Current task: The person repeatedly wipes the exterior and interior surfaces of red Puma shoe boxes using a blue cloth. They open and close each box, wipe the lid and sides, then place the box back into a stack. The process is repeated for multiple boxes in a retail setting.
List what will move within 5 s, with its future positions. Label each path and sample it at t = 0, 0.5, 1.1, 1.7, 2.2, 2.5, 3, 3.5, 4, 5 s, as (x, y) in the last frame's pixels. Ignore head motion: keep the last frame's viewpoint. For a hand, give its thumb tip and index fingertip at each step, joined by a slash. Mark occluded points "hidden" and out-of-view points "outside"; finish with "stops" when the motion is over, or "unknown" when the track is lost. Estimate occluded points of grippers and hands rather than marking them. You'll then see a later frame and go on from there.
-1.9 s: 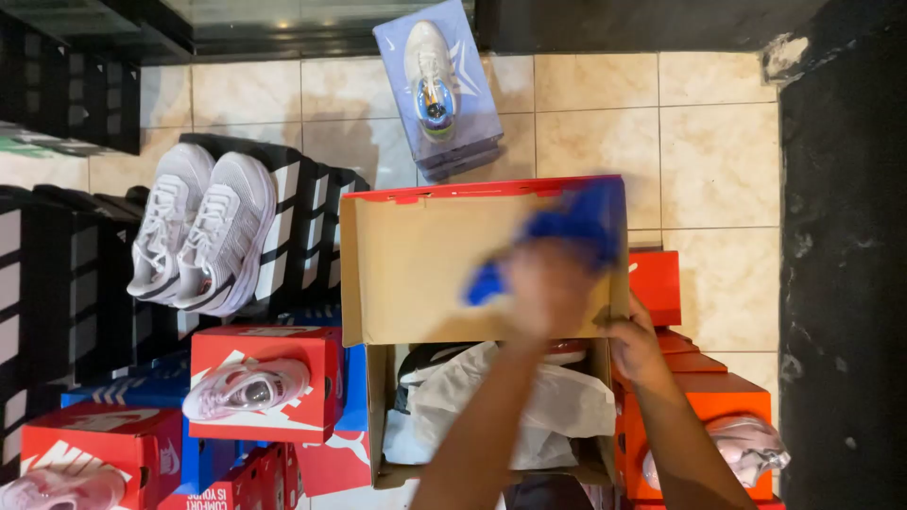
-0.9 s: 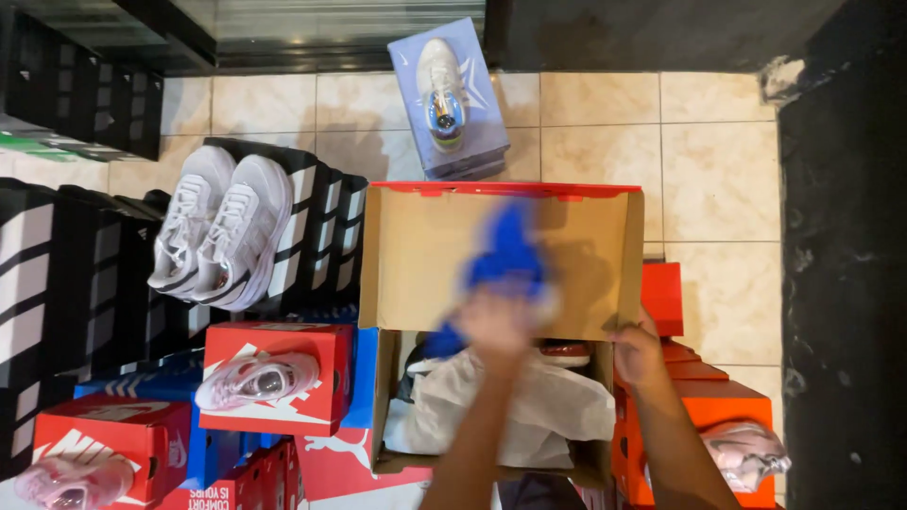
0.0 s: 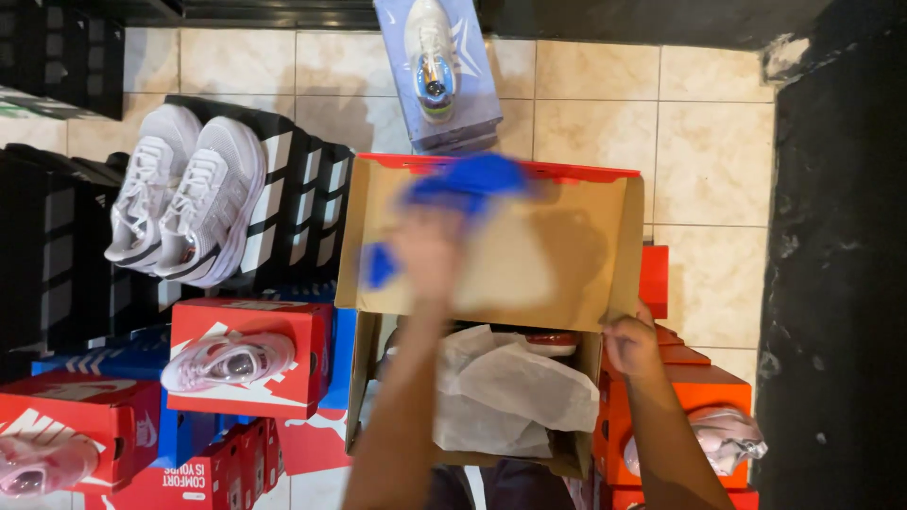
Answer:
blue cloth: (456, 195) (474, 204) (496, 509) (366, 480) (553, 419) (676, 267) (634, 303) (615, 324) (615, 335) (588, 353)
red Puma shoe box: (482, 319) (487, 313) (516, 333) (490, 391) (670, 327) (771, 229) (678, 255) (648, 273) (642, 285) (647, 254)
left hand: (469, 224)/(457, 208) (468, 244)/(466, 229) outside/(475, 502) (378, 435)/(356, 404) (555, 354)/(537, 346) (684, 217)/(656, 224) (626, 265)/(601, 281) (597, 298)/(570, 297) (597, 305)/(576, 310) (578, 379)/(580, 370)
right hand: (611, 337)/(610, 291) (612, 332)/(611, 286) (636, 376)/(632, 321) (587, 407)/(584, 385) (823, 358)/(810, 334) outside (750, 245)/(746, 241) (711, 264)/(716, 259) (708, 275)/(718, 273) (589, 428)/(607, 362)

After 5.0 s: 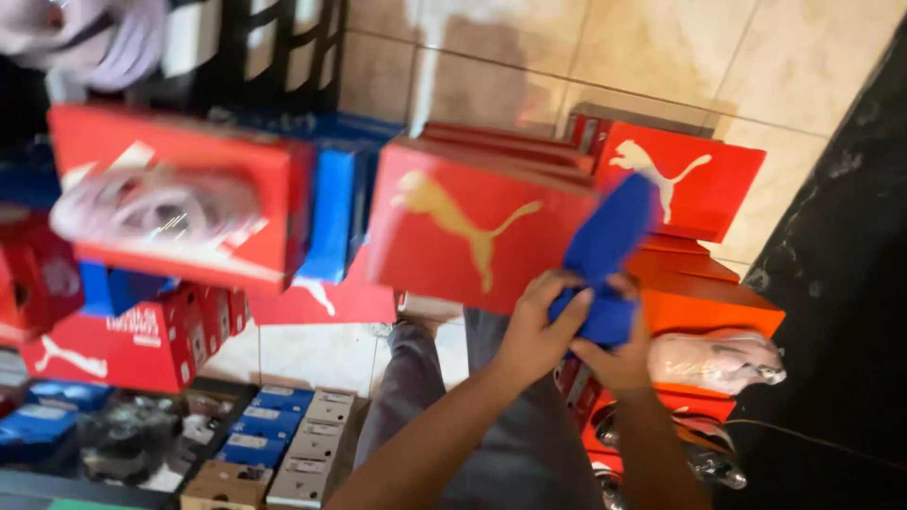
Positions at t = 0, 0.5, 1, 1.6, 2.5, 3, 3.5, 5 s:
blue cloth: (607, 262) (440, 329) (450, 262) (514, 447) (641, 270) (574, 176) (421, 103) (523, 76)
red Puma shoe box: (323, 300) (323, 300) (369, 247) (288, 462) (543, 234) (508, 121) (514, 102) (573, 139)
left hand: (589, 295)/(592, 282) (368, 318)/(360, 309) (350, 241)/(329, 238) (239, 453)/(213, 412) (355, 166)/(352, 160) (365, 124)/(371, 111) (354, 128)/(347, 93) (411, 148)/(401, 94)
right hand: (573, 345)/(621, 276) (429, 311)/(448, 298) (427, 243)/(453, 234) (512, 412)/(521, 397) (669, 320)/(692, 248) (530, 204)/(528, 145) (400, 127)/(381, 42) (512, 22)/(524, 24)

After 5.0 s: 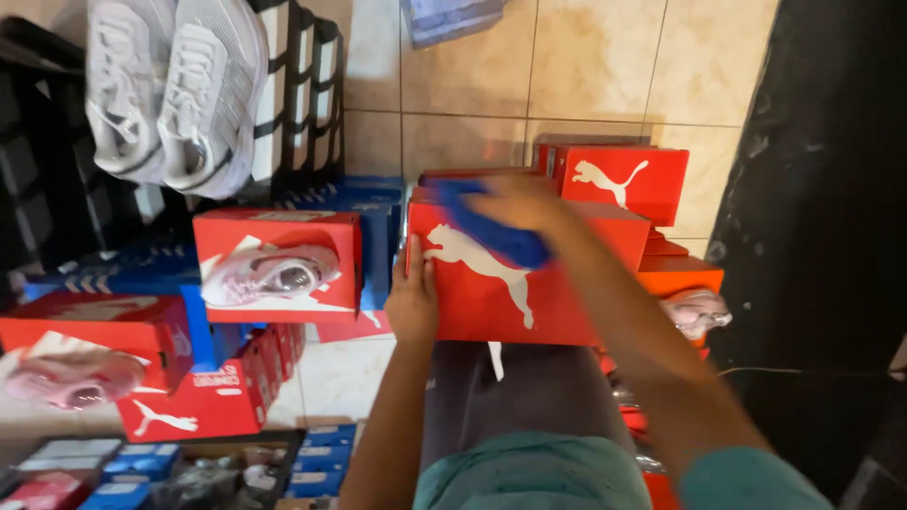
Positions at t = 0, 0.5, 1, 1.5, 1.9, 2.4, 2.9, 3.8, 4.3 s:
blue cloth: (489, 224) (436, 218) (524, 247) (578, 242) (603, 295) (586, 299) (467, 270) (487, 249) (492, 255)
left hand: (432, 264)/(419, 236) (426, 266)/(415, 235) (426, 264)/(419, 233) (432, 264)/(422, 234) (432, 271)/(420, 240) (433, 272)/(421, 243) (417, 278)/(417, 245) (523, 282)/(525, 255) (406, 264)/(390, 241)
right hand: (477, 207)/(481, 192) (432, 239)/(433, 210) (504, 247)/(506, 234) (553, 234)/(568, 202) (583, 297)/(609, 256) (551, 317)/(566, 276) (447, 293)/(453, 245) (549, 257)/(584, 225) (445, 302)/(443, 266)

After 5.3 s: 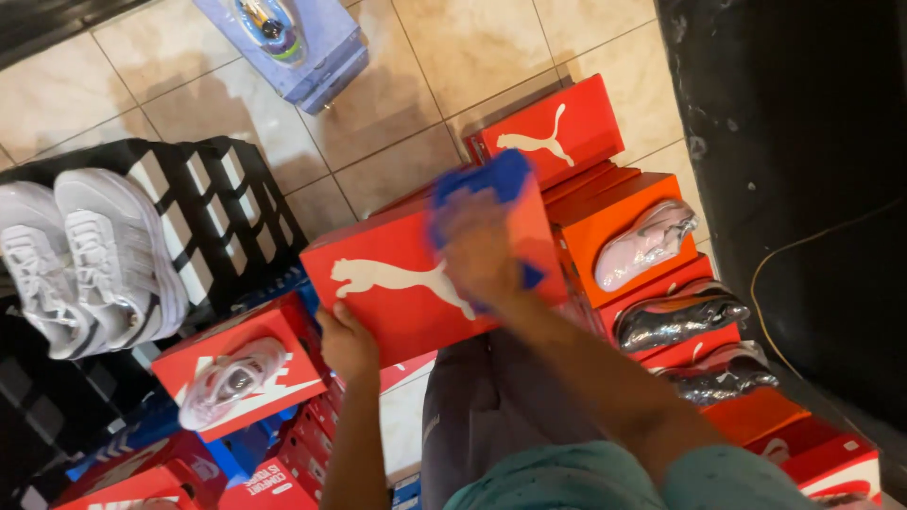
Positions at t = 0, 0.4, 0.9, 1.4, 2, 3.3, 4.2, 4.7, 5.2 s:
blue cloth: (482, 213) (556, 250) (555, 299) (561, 296) (429, 344) (451, 303) (364, 351) (340, 307) (325, 352)
red Puma shoe box: (432, 269) (432, 272) (431, 273) (430, 274) (442, 269) (430, 248) (393, 303) (415, 270) (417, 267)
left hand: (337, 306)/(327, 309) (338, 301)/(328, 312) (346, 298)/(336, 313) (349, 300)/(340, 315) (351, 298)/(335, 312) (349, 296)/(337, 306) (311, 327)/(303, 314) (346, 297)/(306, 294) (367, 348)/(341, 364)
right hand: (439, 252)/(436, 223) (518, 264)/(532, 225) (538, 273)/(541, 254) (547, 273)/(546, 255) (498, 340)/(510, 338) (423, 361)/(411, 358) (395, 351)/(400, 288) (426, 257)/(436, 205) (424, 261)/(433, 206)

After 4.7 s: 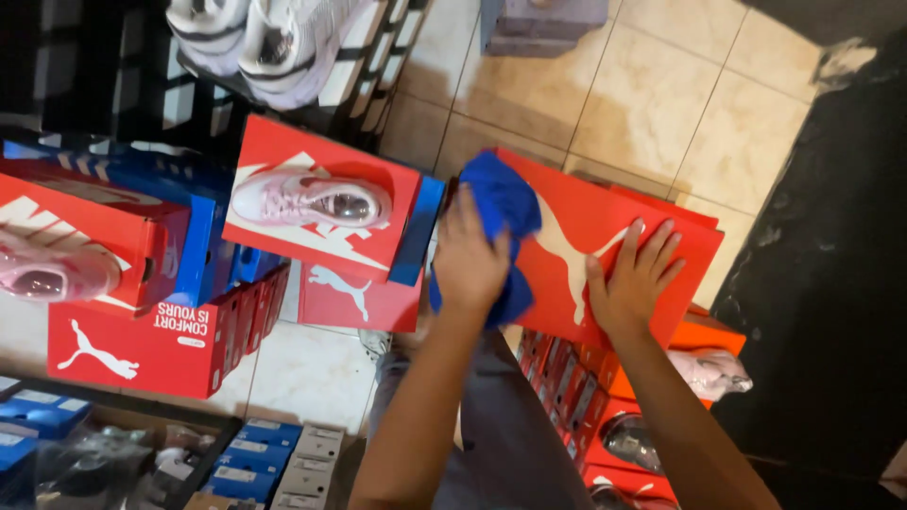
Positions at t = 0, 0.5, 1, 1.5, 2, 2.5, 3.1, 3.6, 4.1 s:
blue cloth: (493, 227) (439, 254) (580, 225) (594, 209) (584, 169) (544, 172) (654, 330) (769, 306) (612, 137)
red Puma shoe box: (584, 255) (588, 254) (601, 245) (593, 253) (579, 243) (581, 257) (574, 269) (626, 244) (644, 193)
left hand: (508, 223)/(473, 188) (487, 285)/(438, 276) (509, 229)/(487, 200) (492, 231)/(468, 200) (471, 230)/(443, 207) (466, 235)/(443, 208) (495, 236)/(461, 212) (437, 103)/(436, 110) outside
right hand: (586, 251)/(636, 217) (582, 253)/(633, 216) (555, 311)/(597, 236) (580, 237)/(589, 195) (584, 161)/(562, 170) (564, 174)/(533, 157) (688, 331)/(673, 318) (785, 329)/(778, 315) (517, 165)/(532, 98)

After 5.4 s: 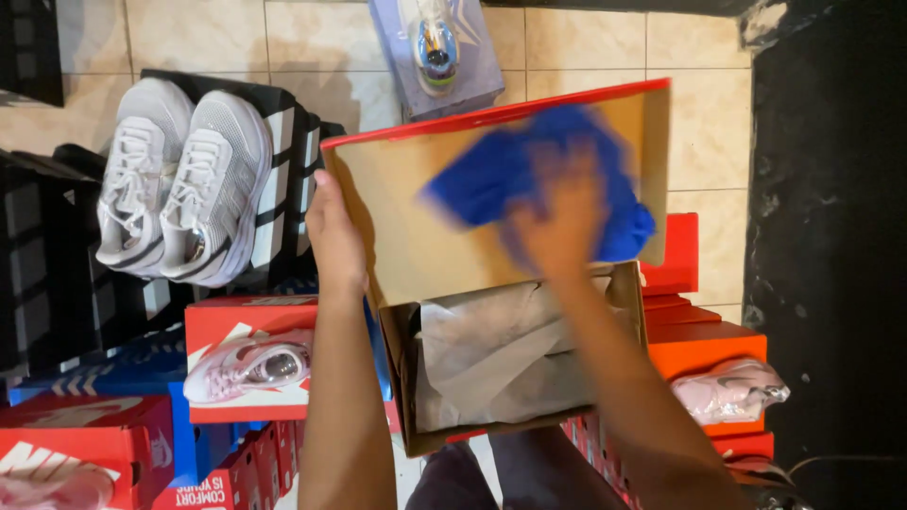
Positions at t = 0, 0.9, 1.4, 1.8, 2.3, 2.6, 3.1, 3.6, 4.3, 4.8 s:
blue cloth: (546, 184) (528, 203) (464, 216) (456, 240) (468, 215) (621, 433) (703, 409) (670, 346) (839, 227) (743, 258)
red Puma shoe box: (503, 283) (497, 283) (507, 283) (501, 283) (489, 278) (533, 316) (525, 341) (541, 350) (752, 196) (673, 244)
left hand: (325, 157)/(335, 164) (312, 177)/(320, 176) (311, 178)/(326, 173) (306, 186)/(316, 176) (301, 196)/(310, 177) (322, 313)/(360, 283) (447, 399)/(396, 363) (463, 388)/(436, 378) (682, 161)/(655, 182) (612, 243)/(592, 252)
right hand: (499, 211)/(531, 155) (489, 239)/(492, 182) (429, 265)/(425, 208) (403, 291)/(396, 251) (430, 283)/(424, 227) (615, 451)/(588, 412) (768, 404)/(748, 394) (692, 349)/(672, 327) (853, 218)/(840, 218) (738, 252)/(746, 246)

